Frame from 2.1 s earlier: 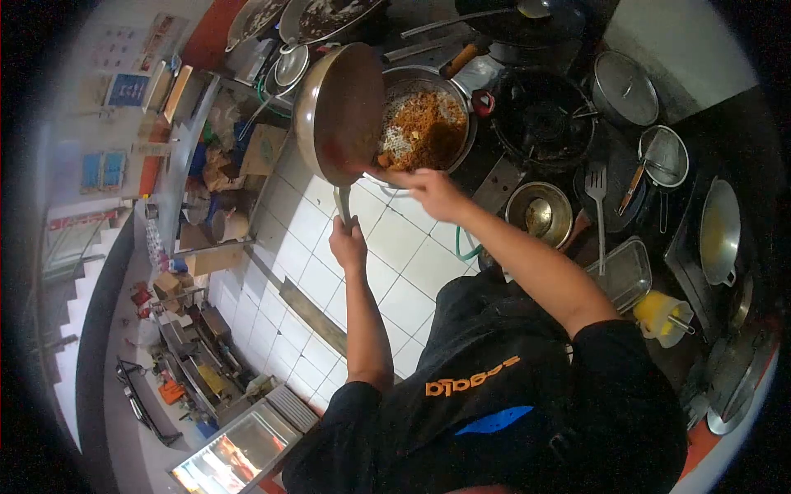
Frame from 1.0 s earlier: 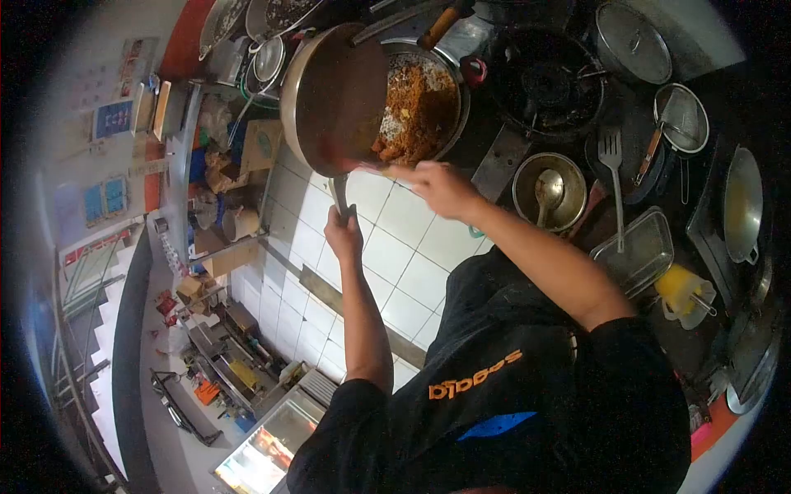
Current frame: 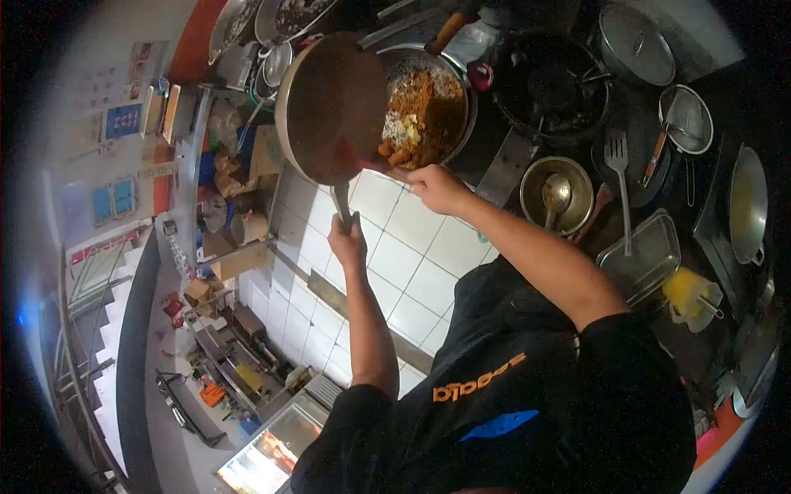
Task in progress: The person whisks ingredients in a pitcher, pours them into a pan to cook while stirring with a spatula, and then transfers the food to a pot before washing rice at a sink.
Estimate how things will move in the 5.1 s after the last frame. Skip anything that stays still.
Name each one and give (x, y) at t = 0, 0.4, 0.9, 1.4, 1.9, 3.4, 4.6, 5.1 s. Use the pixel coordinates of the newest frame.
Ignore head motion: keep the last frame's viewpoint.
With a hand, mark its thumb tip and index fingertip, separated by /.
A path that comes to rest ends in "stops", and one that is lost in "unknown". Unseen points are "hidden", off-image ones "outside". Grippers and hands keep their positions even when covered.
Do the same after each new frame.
beige frying pan with long handle: (331, 109) (332, 108) (334, 108) (331, 104) (337, 151) (552, 74) stops
red silicone spatula with wooden handle: (381, 169) (380, 169) (410, 156) (412, 155) (424, 199) (620, 207) (623, 233) (586, 181)
left hand: (355, 214)/(351, 218) (353, 218)/(350, 220) (350, 218)/(344, 223) (346, 222)/(338, 232) (376, 272)/(373, 281) (476, 233)/(475, 221) (455, 334)/(449, 333) (437, 331)/(433, 333)
right hand: (410, 191)/(389, 174) (408, 192)/(396, 183) (420, 178)/(414, 175) (424, 175)/(417, 165) (477, 229)/(454, 215) (612, 269)/(627, 244) (619, 312)/(634, 289) (593, 283)/(608, 258)

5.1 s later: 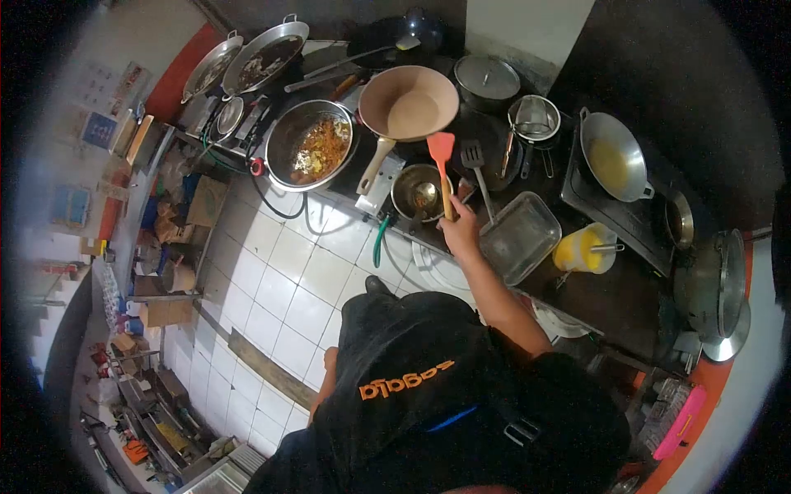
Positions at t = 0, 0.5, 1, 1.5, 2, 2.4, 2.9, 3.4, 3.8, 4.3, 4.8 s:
red silicone spatula with wooden handle: (444, 175) (419, 134) (414, 104) (410, 113) (407, 121) stops
round metal pot lid: (487, 77) (487, 77) (487, 77) (488, 88) (410, 36) (297, 88) (278, 110) (277, 114) (266, 124) (248, 151) (238, 172)
metal oil pot: (482, 101) (482, 101) (482, 101) (482, 101) (482, 101) (491, 93) (493, 96) (500, 73) (494, 48) (459, 55) (435, 53)
left hand: (342, 351)/(339, 355) (293, 301)/(289, 302) (393, 80)/(394, 80) (488, 91)/(486, 88) (402, 25)/(404, 26) (284, 82)/(284, 85) (263, 105)/(263, 109) (261, 110)/(263, 113) (250, 125)/(252, 125) (230, 152)/(232, 152) (221, 174)/(223, 172)
right hand: (446, 218)/(452, 196) (401, 147)/(407, 138) (469, 194)/(476, 192) (504, 239)/(507, 241) (498, 94)/(501, 91) (490, 95)/(496, 96) (512, 89)/(519, 90) (525, 65)/(527, 64) (522, 36)/(523, 33) (487, 39)/(489, 38) (460, 37)/(463, 36)

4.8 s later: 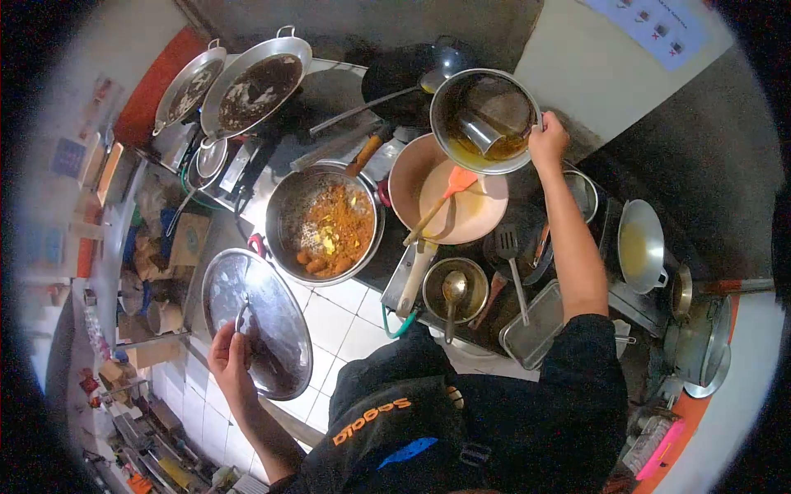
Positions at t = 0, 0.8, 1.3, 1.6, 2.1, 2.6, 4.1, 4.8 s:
round metal pot lid: (257, 324) (254, 330) (266, 314) (285, 288) (396, 195) (532, 136) (523, 148) (523, 148)
metal oil pot: (487, 121) (456, 119) (486, 114) (525, 116) (529, 141) hidden (510, 166) (510, 166)
left hand: (237, 335)/(235, 322) (235, 339)/(234, 330) (246, 324)/(245, 313) (265, 295)/(265, 285) (381, 197)/(381, 189) (536, 131)/(536, 130) (268, 447)/(263, 441) (345, 488)/(348, 485)
right hand: (537, 126)/(541, 125) (507, 120)/(510, 107) (536, 132)/(538, 129) (560, 140)/(561, 139) (549, 165)/(553, 168) (569, 195)/(567, 193) (383, 307)/(387, 312) (384, 308)/(389, 307)

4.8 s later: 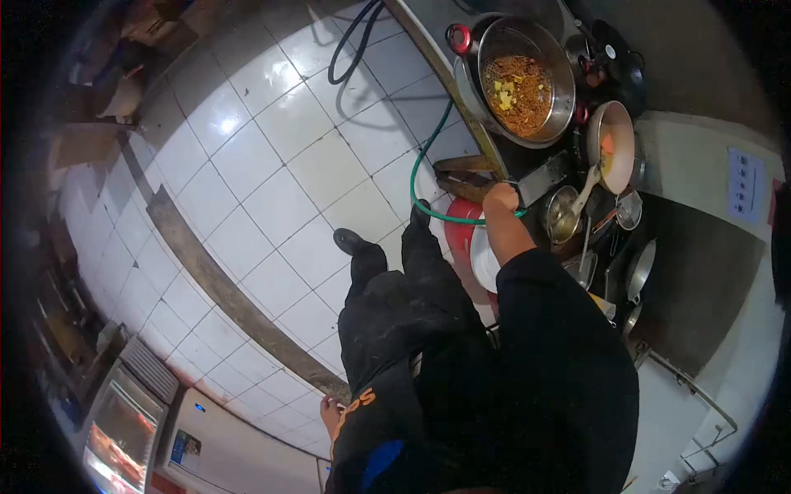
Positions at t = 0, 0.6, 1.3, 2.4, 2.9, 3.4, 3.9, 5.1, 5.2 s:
beige frying pan with long handle: (612, 147) (612, 147) (612, 147) (612, 147) (612, 147) (620, 155) stops
red silicone spatula with wooden handle: (603, 154) (603, 154) (603, 154) (603, 154) (603, 154) (603, 154) (611, 158) (610, 177) (614, 175)
steel pot with red handles: (522, 82) (522, 82) (522, 82) (510, 67) stops
left hand: (335, 399)/(333, 394) (317, 375)/(315, 369) (328, 377)/(328, 373) (320, 361)/(319, 358) (323, 360)/(322, 354) (313, 341)/(310, 331) (316, 324)/(312, 313) (570, 204)/(565, 207) (575, 205)/(567, 208)
right hand: (500, 194)/(501, 196) (502, 191)/(501, 196) (511, 197)/(512, 202) (493, 103)/(490, 95) (524, 132)/(515, 124) (585, 195)/(582, 198) (609, 160)/(613, 167) (627, 205)/(626, 204) (627, 207)/(626, 204)

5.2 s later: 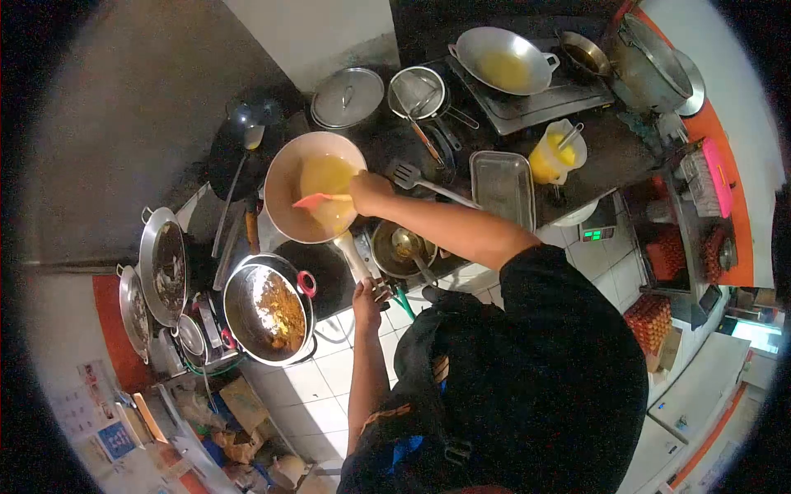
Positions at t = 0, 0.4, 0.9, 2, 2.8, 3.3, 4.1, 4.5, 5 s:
red silicone spatula with wooden handle: (336, 198) (353, 197) (523, 203) hidden hidden hidden hidden hidden hidden
left hand: (366, 278)/(374, 279) (372, 315)/(376, 310) (390, 400)/(388, 400) (430, 491)/(428, 488) outside outside outside outside outside
right hand: (362, 194)/(363, 186) (387, 214)/(387, 217) (519, 221)/(527, 220) (349, 443)/(346, 434) outside outside outside outside outside

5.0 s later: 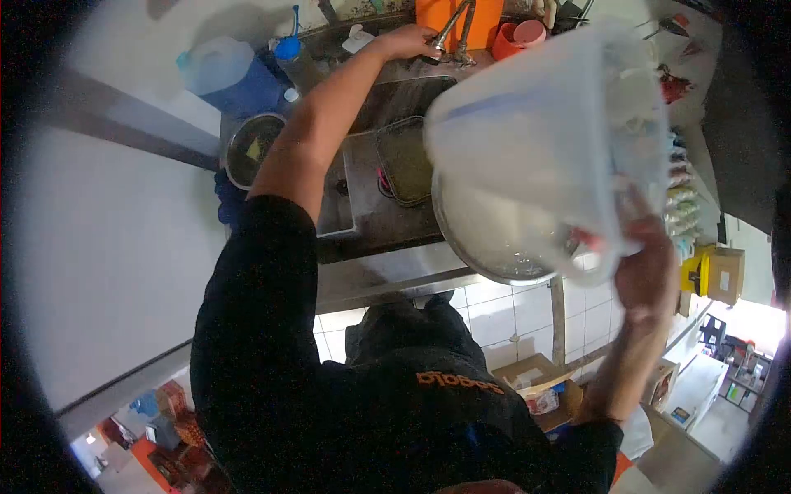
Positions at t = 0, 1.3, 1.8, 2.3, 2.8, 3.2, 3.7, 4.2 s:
clear plastic pitcher: (550, 146) (400, 155) (405, 150) (412, 150) (425, 145) (425, 136) (423, 143) (420, 141)
chrome gooseneck faucet: (454, 20) (449, 26) (449, 26) (450, 29) (465, 33) stops
left hand: (438, 56)/(437, 38) (325, 212)/(325, 203) (337, 211)/(335, 202) (423, 60)/(421, 45) (454, 67)/(452, 51) (453, 66)/(449, 50) (454, 60)/(451, 45) (377, 190)/(375, 178)
right hand: (641, 223)/(617, 184) (394, 180)/(398, 179) (402, 174)/(399, 173) (397, 179)/(400, 174) (418, 164)/(425, 167) (426, 154)/(443, 165) (409, 180)/(423, 185) (464, 299)/(461, 284)

